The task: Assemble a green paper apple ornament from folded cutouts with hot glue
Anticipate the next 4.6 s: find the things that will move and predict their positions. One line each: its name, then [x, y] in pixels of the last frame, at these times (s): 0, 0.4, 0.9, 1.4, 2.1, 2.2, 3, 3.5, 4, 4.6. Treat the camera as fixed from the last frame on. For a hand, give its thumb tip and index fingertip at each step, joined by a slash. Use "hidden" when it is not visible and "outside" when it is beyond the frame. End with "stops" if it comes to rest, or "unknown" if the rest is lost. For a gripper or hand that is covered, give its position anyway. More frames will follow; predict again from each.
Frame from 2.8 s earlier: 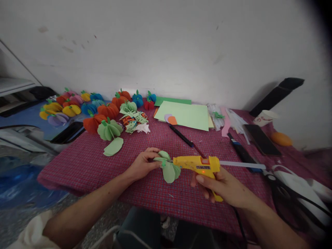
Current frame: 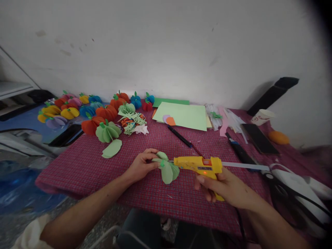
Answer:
light green paper apple ornament: [167, 168] [166, 165] [164, 158] [161, 153] [159, 151] [159, 151] [164, 153] [173, 154] [179, 151] [179, 151]
yellow hot glue gun: [205, 167] [208, 163] [231, 151] [260, 152] [231, 154] [227, 152] [221, 155] [223, 158] [226, 156] [226, 156]
left hand: [161, 164]/[162, 164] [160, 161]/[161, 161] [158, 156]/[159, 154] [154, 153]/[155, 152] [152, 152]/[153, 146] [151, 152]/[153, 146] [156, 154]/[158, 153] [164, 155]/[166, 154] [173, 153]/[175, 152] [172, 154]/[175, 152]
right hand: [197, 178]/[198, 188] [200, 173]/[193, 176] [222, 160]/[208, 159] [256, 164]/[230, 157] [238, 170]/[230, 148] [236, 166]/[231, 145] [233, 165]/[229, 148] [228, 165]/[226, 152] [188, 160]/[192, 153] [196, 161]/[194, 159]

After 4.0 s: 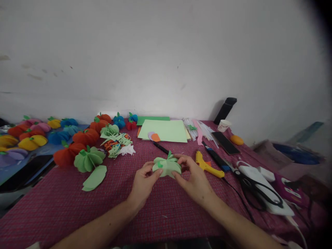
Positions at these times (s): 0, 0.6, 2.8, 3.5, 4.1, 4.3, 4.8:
light green paper apple ornament: [167, 167] [167, 166] [161, 161] stops
yellow hot glue gun: [204, 165] [204, 165] [186, 181] [183, 184] stops
left hand: [162, 170]/[163, 168] [161, 171]/[163, 168] [153, 166]/[157, 165] stops
right hand: [176, 173]/[178, 166] [182, 173]/[180, 172] [190, 189]/[192, 182] [189, 195]/[191, 184] [188, 192]/[191, 185] [188, 192]/[192, 185] [190, 192]/[194, 185]

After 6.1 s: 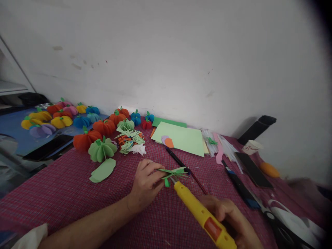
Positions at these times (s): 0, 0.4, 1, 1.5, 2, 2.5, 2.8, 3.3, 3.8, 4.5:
yellow hot glue gun: [204, 217] [203, 217] [203, 218] [203, 219] [203, 218] [202, 218] [201, 220] [203, 218] [198, 222] [195, 225]
left hand: [166, 177]/[169, 175] [165, 177]/[168, 175] [165, 177]/[169, 175] [164, 176]/[168, 174] [165, 177]/[168, 175] [165, 178]/[169, 176] [165, 179]/[170, 177] [167, 181]/[170, 179] [166, 181]/[170, 180] [168, 182]/[169, 183]
right hand: [212, 232]/[218, 225] [211, 230]/[218, 226] [209, 227]/[217, 226] [211, 229]/[218, 225] [211, 230]/[217, 225] [212, 239]/[217, 225] [208, 232]/[216, 226] [210, 231]/[218, 227] [205, 237]/[213, 229] [205, 244]/[208, 233]

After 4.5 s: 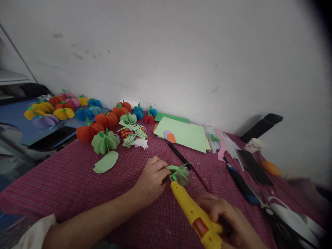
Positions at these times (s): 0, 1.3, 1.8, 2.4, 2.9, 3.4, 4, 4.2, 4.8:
yellow hot glue gun: [197, 217] [197, 215] [195, 211] [194, 209] [193, 209] [198, 206] stops
right hand: [206, 234]/[210, 225] [206, 230]/[213, 225] [206, 232]/[209, 222] [206, 229]/[208, 220] [206, 228]/[209, 222] [211, 225]/[215, 218] stops

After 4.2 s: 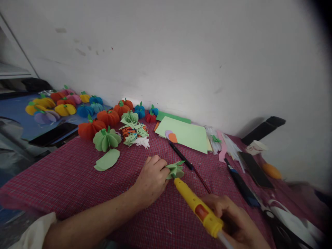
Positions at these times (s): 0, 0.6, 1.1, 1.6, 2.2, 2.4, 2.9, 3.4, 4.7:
yellow hot glue gun: [198, 207] [200, 205] [200, 206] [201, 203] [201, 201] [202, 201] [200, 204] [200, 205] hidden
left hand: [168, 175]/[169, 176] [168, 176]/[169, 176] [169, 175]/[169, 176] [168, 175]/[169, 176] [169, 175]/[169, 176] [169, 175]/[169, 176] [169, 175]/[169, 175] [168, 175]/[169, 176] [168, 165]/[167, 171]

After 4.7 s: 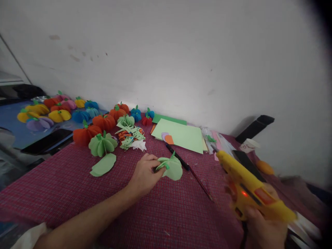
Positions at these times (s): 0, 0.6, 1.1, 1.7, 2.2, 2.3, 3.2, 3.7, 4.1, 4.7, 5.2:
light green paper apple ornament: [170, 167] [172, 166] [173, 168] [179, 178] [178, 177] [177, 177] [178, 178] [178, 179] [178, 177] [183, 172] [179, 175]
yellow hot glue gun: hidden [222, 172] [216, 178] [224, 185] stops
left hand: [164, 167]/[163, 173] [164, 167]/[165, 169] [164, 168]/[165, 172] [168, 176]/[169, 181] [169, 175]/[168, 181] [169, 176]/[169, 181] [168, 175]/[171, 167] [168, 173]/[170, 173] [168, 173]/[170, 170] [169, 172]/[165, 152] [170, 169]/[169, 169]

